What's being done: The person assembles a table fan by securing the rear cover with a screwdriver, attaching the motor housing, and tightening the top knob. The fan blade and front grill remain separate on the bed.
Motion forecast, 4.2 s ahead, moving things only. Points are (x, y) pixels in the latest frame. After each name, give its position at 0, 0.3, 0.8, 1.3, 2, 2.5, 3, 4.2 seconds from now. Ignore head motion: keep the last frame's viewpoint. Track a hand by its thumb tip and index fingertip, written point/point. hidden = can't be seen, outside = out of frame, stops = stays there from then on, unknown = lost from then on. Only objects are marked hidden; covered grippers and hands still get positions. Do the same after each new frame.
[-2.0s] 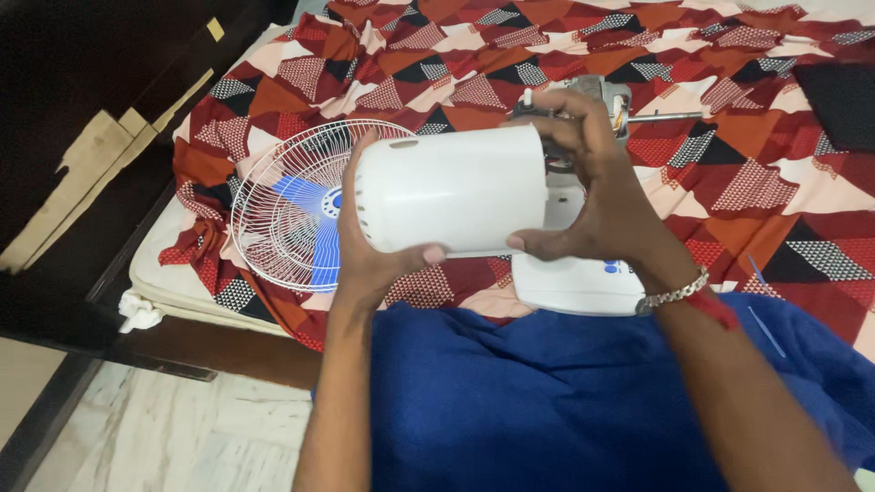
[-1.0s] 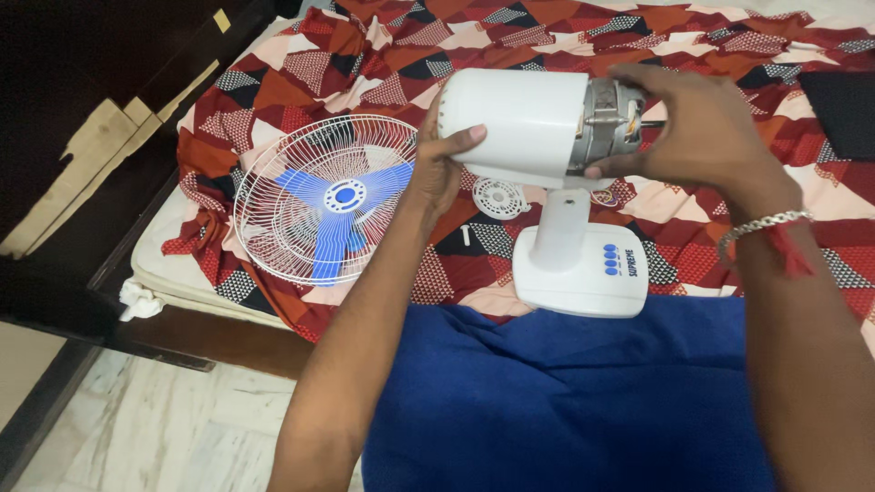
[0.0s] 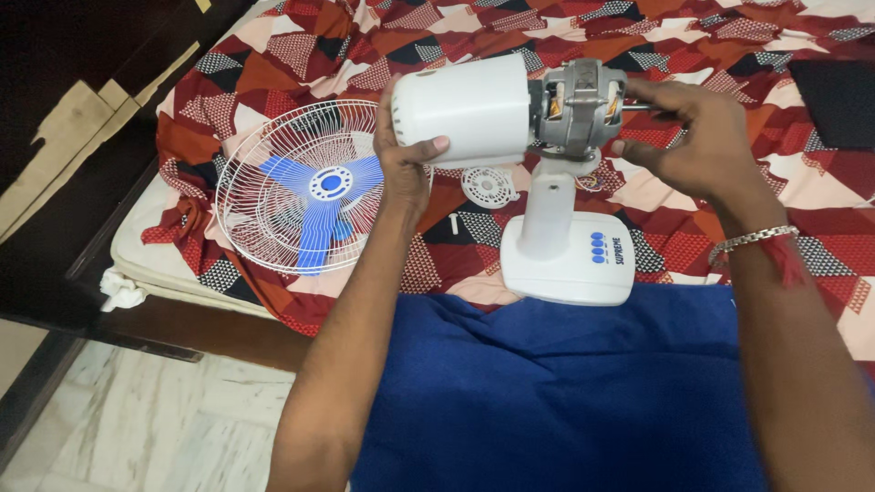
white plastic motor housing: (461, 111) (459, 116) (480, 114) (526, 115) (568, 105) (568, 108) (582, 101) (582, 101)
small white oscillation knob: (454, 223) (454, 223) (454, 223) (454, 223) (454, 223) (454, 223) (454, 223) (518, 219)
left hand: (444, 149)/(403, 80) (434, 159)/(411, 80) (452, 142)/(421, 67) (493, 150)/(463, 71) (555, 163)/(492, 81) (535, 177)/(491, 76) (473, 188)/(469, 167) (509, 231)/(513, 216)
right hand: (612, 152)/(627, 84) (610, 154)/(622, 86) (613, 158)/(623, 89) (604, 166)/(612, 104) (650, 164)/(715, 26) (641, 152)/(715, 49) (617, 189)/(626, 177) (516, 234)/(525, 210)

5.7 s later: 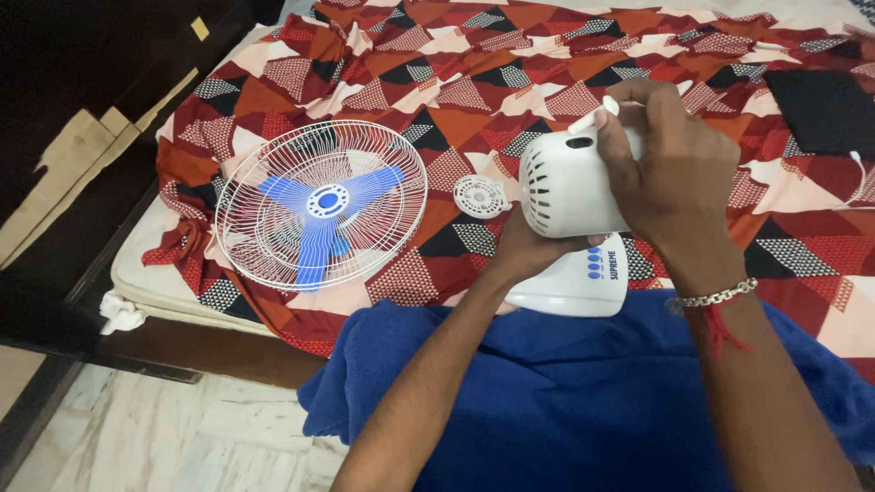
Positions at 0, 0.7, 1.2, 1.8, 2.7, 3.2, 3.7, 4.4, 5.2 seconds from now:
white plastic motor housing: (581, 187) (604, 209) (627, 227) (582, 235) (572, 228) (581, 225) (579, 216) (585, 215) (606, 226)
small white oscillation knob: (596, 115) (624, 160) (654, 166) (610, 179) (582, 182) (586, 170) (581, 152) (562, 166) (570, 173)
white table fan stand with motor: (563, 273) (571, 283) (566, 297) (578, 307) (572, 303) (568, 297) stops
left hand: (599, 245)/(584, 210) (599, 261)/(603, 144) (589, 280)/(610, 164) (580, 303)/(544, 173) (582, 293)/(536, 170) (588, 287)/(548, 161) (590, 277)/(542, 160) (585, 267)/(535, 158) (586, 284)/(544, 164)
right hand: (606, 119)/(626, 104) (628, 165)/(658, 146) (656, 167)/(674, 148) (605, 182)/(625, 176) (589, 177)/(602, 163) (597, 179)/(605, 165) (585, 152)/(600, 142) (582, 180)/(579, 166) (585, 180)/(583, 162)

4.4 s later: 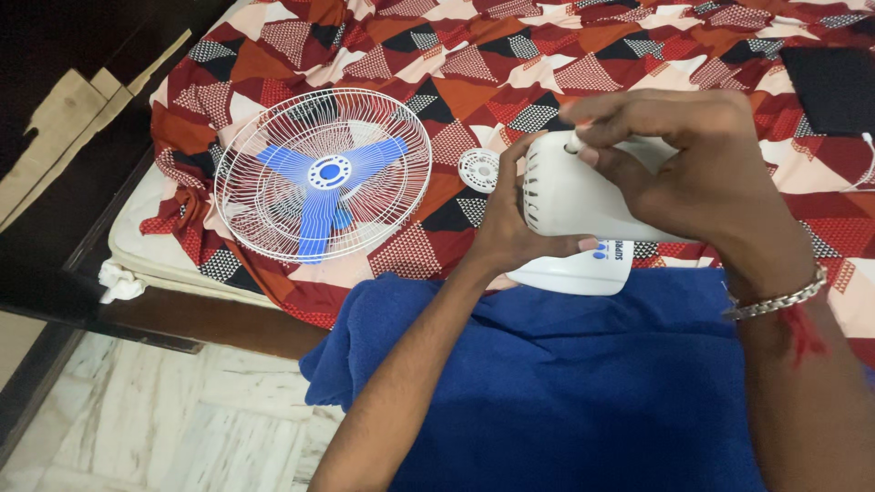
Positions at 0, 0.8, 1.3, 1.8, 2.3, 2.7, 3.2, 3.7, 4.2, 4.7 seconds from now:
white plastic motor housing: (595, 194) (617, 205) (620, 209) (620, 206) (616, 209) (613, 206) (608, 198) (607, 201) (621, 210) (620, 209)
small white oscillation knob: (578, 139) (583, 149) (587, 145) (585, 142) (589, 137) (587, 137) (579, 147) (573, 145) (600, 155) (589, 159)
left hand: (592, 248)/(543, 134) (593, 265)/(553, 140) (595, 266)/(551, 142) (596, 266)/(552, 142) (597, 264)/(552, 142) (594, 263)/(548, 141) (591, 251)/(545, 139) (588, 255)/(544, 139) (598, 270)/(554, 145) (597, 267)/(554, 147)
right hand: (597, 156)/(595, 140) (598, 156)/(597, 137) (597, 162)/(596, 91) (585, 146)/(597, 118) (569, 150)/(583, 96) (570, 146)/(595, 56) (577, 131)/(580, 92) (578, 143)/(574, 118) (603, 137)/(614, 122) (593, 158)/(600, 138)

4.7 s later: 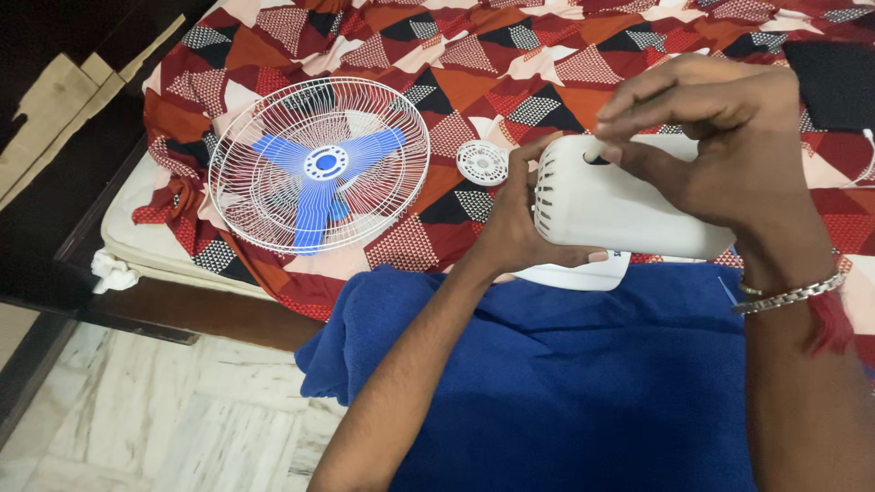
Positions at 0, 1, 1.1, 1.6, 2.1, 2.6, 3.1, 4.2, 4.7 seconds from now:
small white oscillation knob: (597, 149) (607, 131) (602, 135) (601, 129) (616, 126) (626, 129) (589, 130) (592, 122) (588, 133)
right hand: (601, 148)/(609, 127) (595, 159)/(605, 78) (610, 143)/(611, 81) (580, 147)/(607, 86) (581, 139)/(600, 96) (602, 139)/(591, 106) (591, 139)/(605, 124) (587, 138)/(610, 119) (586, 135)/(613, 128)

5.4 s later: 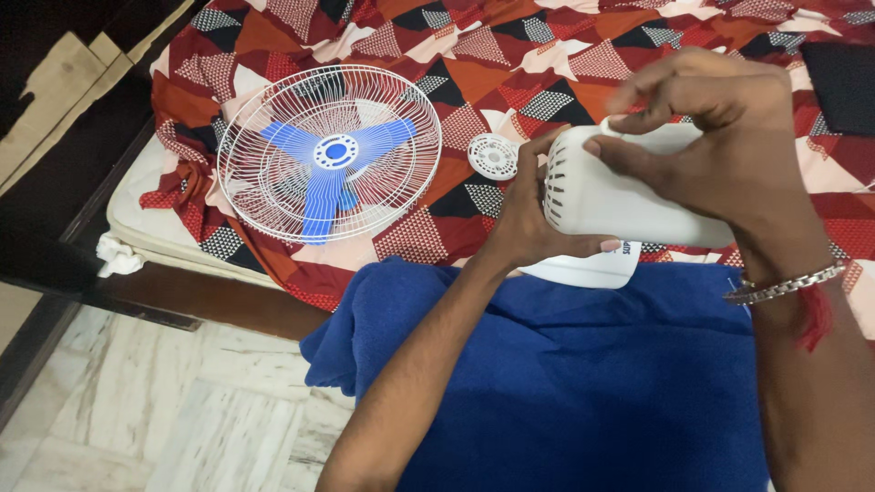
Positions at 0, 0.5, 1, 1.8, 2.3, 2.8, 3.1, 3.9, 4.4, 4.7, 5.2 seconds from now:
white plastic motor housing: (632, 194) (630, 193) (631, 192) (632, 196) (633, 193) (636, 194) (634, 193) (659, 213) (648, 207) stops
small white oscillation knob: (611, 126) (608, 124) (616, 117) (616, 123) (615, 119) (615, 124) (613, 131) (634, 143) (638, 151) (624, 159) (617, 153)
left hand: (612, 248)/(566, 133) (613, 249)/(566, 132) (615, 250)/(566, 132) (614, 249)/(565, 134) (616, 249)/(566, 135) (614, 252)/(565, 132) (613, 253)/(564, 132) (621, 278)/(577, 146) (618, 267)/(567, 142) stops
right hand: (602, 145)/(641, 135) (603, 131)/(642, 127) (605, 133)/(638, 128) (612, 140)/(649, 135) (603, 129)/(647, 136) (608, 131)/(626, 90) (619, 138)/(611, 97) (617, 154)/(659, 134) (641, 146)/(661, 129) (624, 145)/(644, 127) (641, 149)/(630, 127)

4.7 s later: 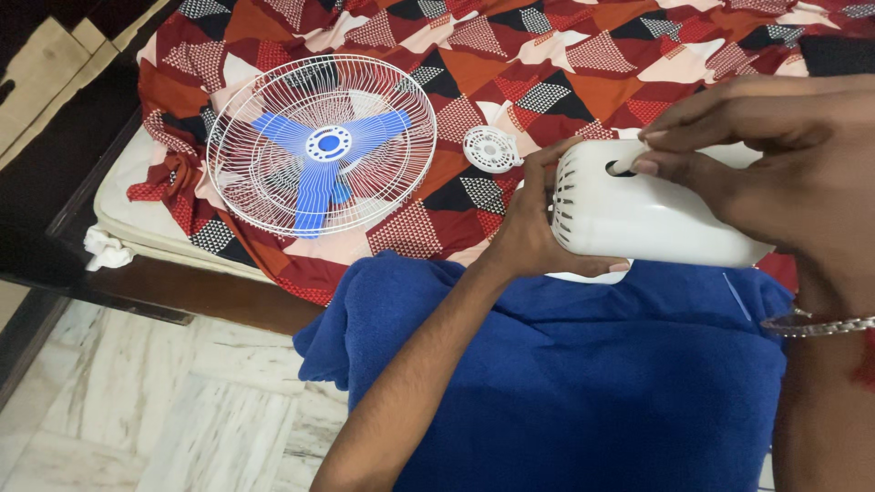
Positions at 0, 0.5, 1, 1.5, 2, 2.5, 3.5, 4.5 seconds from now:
small white oscillation knob: (632, 160) (624, 154) (632, 147) (626, 156) (627, 155) (634, 145) (637, 150) (637, 142)
right hand: (632, 145)/(654, 127) (649, 150)/(639, 127) (618, 152)/(638, 125) (638, 161)/(627, 133) (620, 164)/(621, 125) (633, 151)/(633, 118) (629, 168)/(629, 118) (618, 150)/(629, 78)

